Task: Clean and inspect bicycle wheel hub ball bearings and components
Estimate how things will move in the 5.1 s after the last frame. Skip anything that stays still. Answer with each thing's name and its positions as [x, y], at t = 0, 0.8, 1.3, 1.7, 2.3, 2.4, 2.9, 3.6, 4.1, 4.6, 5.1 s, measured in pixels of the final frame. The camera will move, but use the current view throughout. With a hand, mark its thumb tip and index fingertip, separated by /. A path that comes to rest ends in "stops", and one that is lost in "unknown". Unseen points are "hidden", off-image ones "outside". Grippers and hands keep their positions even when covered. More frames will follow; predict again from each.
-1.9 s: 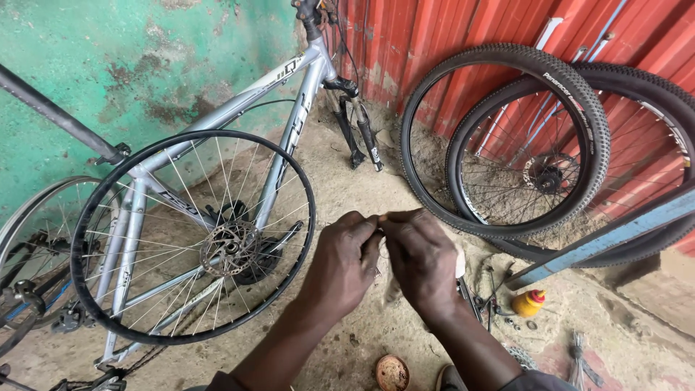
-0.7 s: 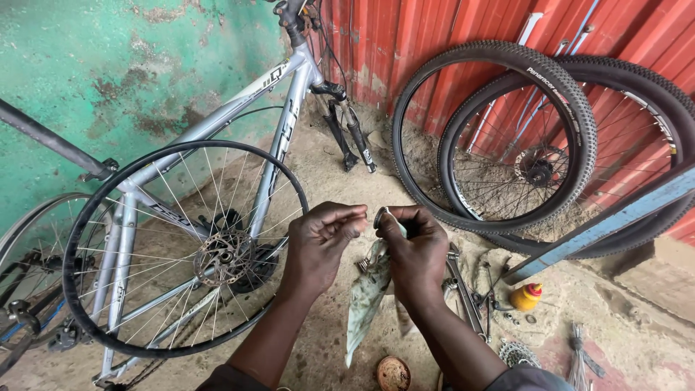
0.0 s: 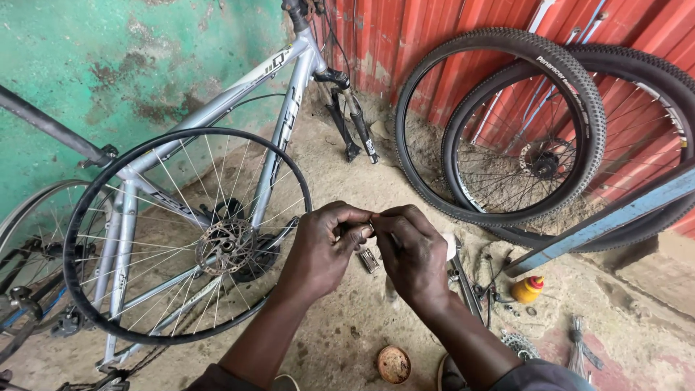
small metal bearing ring: [371, 224] [377, 217] [382, 211] [379, 217] [374, 214] [375, 219] [370, 216] [371, 217] [352, 215] [365, 213] [370, 224]
grease-stained white rag: [418, 266] [389, 265] [378, 292] [386, 280] [367, 308] [365, 308] [371, 298] [409, 266] [394, 278] [392, 290] [392, 288]
left hand: [361, 228]/[367, 219] [370, 224]/[375, 212] [378, 224]/[376, 208] [373, 230]/[375, 215] [367, 223]/[372, 209] [365, 224]/[372, 213] [361, 229]/[364, 213] [355, 217]/[365, 206] [342, 209]/[347, 198] [364, 222]/[358, 196] [374, 233]/[369, 208]
right hand: [376, 226]/[376, 228] [382, 217]/[383, 217] [390, 219]/[391, 217] [384, 223]/[387, 222] [378, 224]/[378, 222] [378, 226]/[377, 223] [374, 223]/[375, 221] [404, 200]/[409, 195] [398, 209]/[404, 202] [372, 227]/[375, 222] [373, 226]/[377, 223]

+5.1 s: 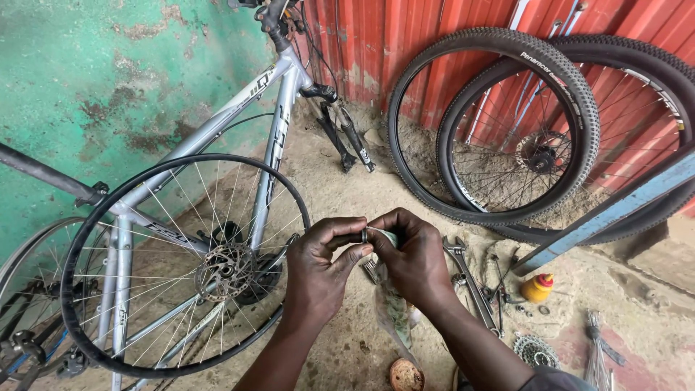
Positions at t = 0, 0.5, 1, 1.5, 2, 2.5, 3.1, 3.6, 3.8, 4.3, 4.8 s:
small metal bearing ring: [365, 236] [369, 236] [350, 233] [345, 228] [329, 219] [351, 226] [359, 234] [364, 244] [363, 237] [354, 234] [361, 246]
grease-stained white rag: [393, 299] [395, 294] [392, 287] [376, 267] [372, 249] [408, 303] [387, 286] [389, 271] [400, 305] [387, 289] [409, 319]
left hand: [369, 245]/[362, 220] [362, 242]/[364, 227] [345, 233]/[352, 217] [339, 226]/[345, 215] [314, 219]/[325, 209] [347, 235]/[347, 214] [356, 247]/[352, 218] [361, 253]/[364, 228] [362, 252]/[362, 227] [353, 245]/[353, 219] [358, 249]/[360, 226]
right hand: [368, 237]/[373, 234] [367, 235]/[369, 238] [389, 222]/[384, 217] [389, 217]/[392, 212] [371, 250]/[377, 254] [415, 229]/[431, 231] [384, 239]/[389, 228] [375, 248]/[372, 246] [379, 244]/[377, 237] [380, 245]/[376, 239] [375, 252]/[369, 243]

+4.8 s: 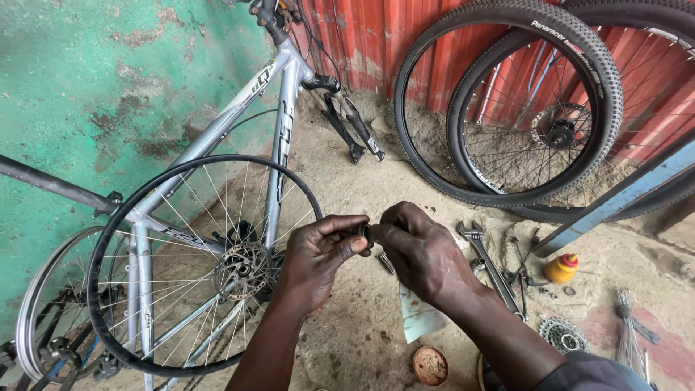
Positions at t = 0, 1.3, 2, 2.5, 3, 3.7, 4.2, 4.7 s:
small metal bearing ring: [366, 237] [361, 227] [367, 239] [363, 234] [357, 229] [351, 220] [345, 216] [359, 225]
grease-stained white rag: [419, 307] [391, 280] [407, 300] [377, 300] [392, 269] [382, 267] [377, 258] [399, 276]
left hand: [362, 240]/[364, 216] [360, 244]/[357, 212] [365, 249]/[367, 222] [362, 246]/[365, 220] [363, 245]/[356, 209] [356, 233]/[348, 206] [349, 228]/[340, 203] [363, 237]/[355, 205]
right hand: [381, 241]/[374, 233] [382, 238]/[382, 235] [378, 251]/[368, 237] [382, 239]/[367, 240] [398, 216]/[395, 217] [394, 220]/[396, 215] [383, 231]/[389, 234] [409, 214]/[414, 222]

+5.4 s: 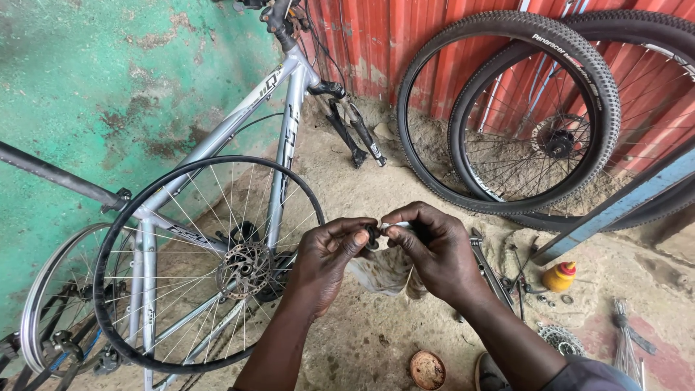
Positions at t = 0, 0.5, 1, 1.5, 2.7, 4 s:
grease-stained white rag: [387, 269] [390, 284] [379, 284] [385, 319] [387, 281] [393, 283]
right hand: [390, 234]/[387, 229] [381, 243]/[379, 241] [376, 256]/[373, 249] [383, 244]/[377, 243] [379, 244]/[377, 238] [387, 237]/[388, 231]

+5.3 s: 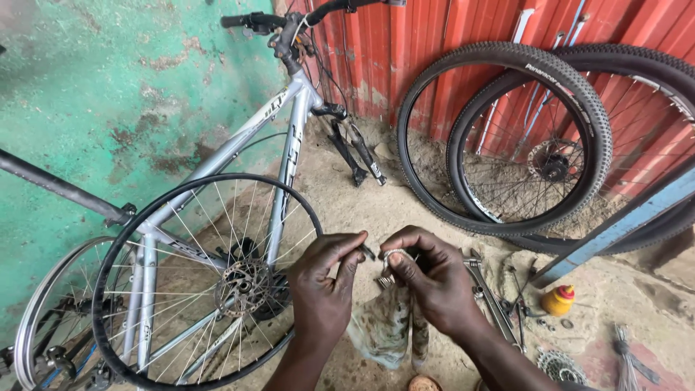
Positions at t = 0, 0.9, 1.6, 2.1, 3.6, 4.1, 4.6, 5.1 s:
small metal bearing ring: [368, 252] [370, 265] [381, 252] [385, 248] [381, 248] [386, 249] [384, 247] [375, 258]
grease-stained white rag: [391, 320] [388, 313] [396, 301] [398, 315] [397, 312] [401, 307] [398, 314] [389, 302]
left hand: [360, 253]/[362, 235] [368, 263]/[372, 251] [370, 261]/[376, 236] [385, 260]/[383, 235] [381, 265]/[380, 242] [384, 268]/[386, 243] [381, 261]/[381, 242] [371, 273]/[376, 261]
right hand: [389, 259]/[383, 252] [377, 269]/[380, 265] [387, 254]/[390, 252] [393, 247]/[397, 246] [389, 252]/[392, 251] [394, 251]/[394, 245] [390, 252]/[391, 248] [384, 258]/[381, 256]

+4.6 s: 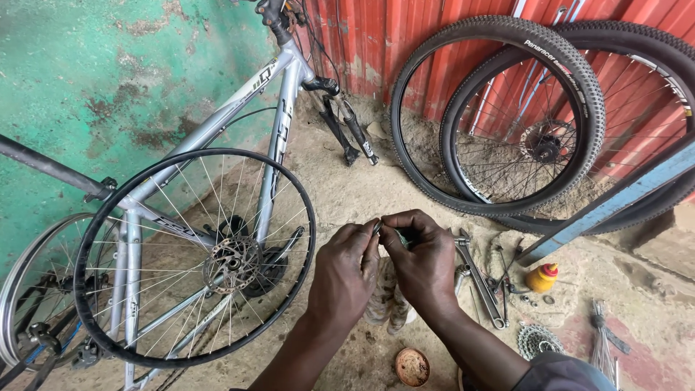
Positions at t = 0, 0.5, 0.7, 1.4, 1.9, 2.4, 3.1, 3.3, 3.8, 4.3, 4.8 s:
small metal bearing ring: [376, 228] [366, 240] [372, 231] [376, 228] [379, 227] [371, 226] [360, 224] [354, 230] [357, 233] [350, 224] [363, 227]
grease-stained white rag: [389, 295] [380, 283] [386, 285] [381, 295] [378, 302] [394, 254] [378, 278] [380, 266] [378, 280] [379, 273] [400, 275]
left hand: [373, 242]/[373, 223] [362, 255]/[368, 242] [372, 254]/[370, 219] [366, 254]/[370, 245] [373, 241]/[374, 221] [374, 243]/[377, 225] [348, 223]/[354, 220] [347, 219]/[356, 224] [349, 225]/[356, 231] [340, 220]/[344, 225] [345, 220]/[355, 225]
right hand: [382, 233]/[383, 230] [375, 240]/[373, 238] [378, 231]/[381, 228] [376, 241]/[373, 234] [382, 231]/[387, 229] [384, 233]/[387, 232] [388, 222]/[389, 215] [395, 214]/[395, 202] [401, 211]/[394, 203] [386, 246]/[393, 245] [389, 222]/[387, 224]

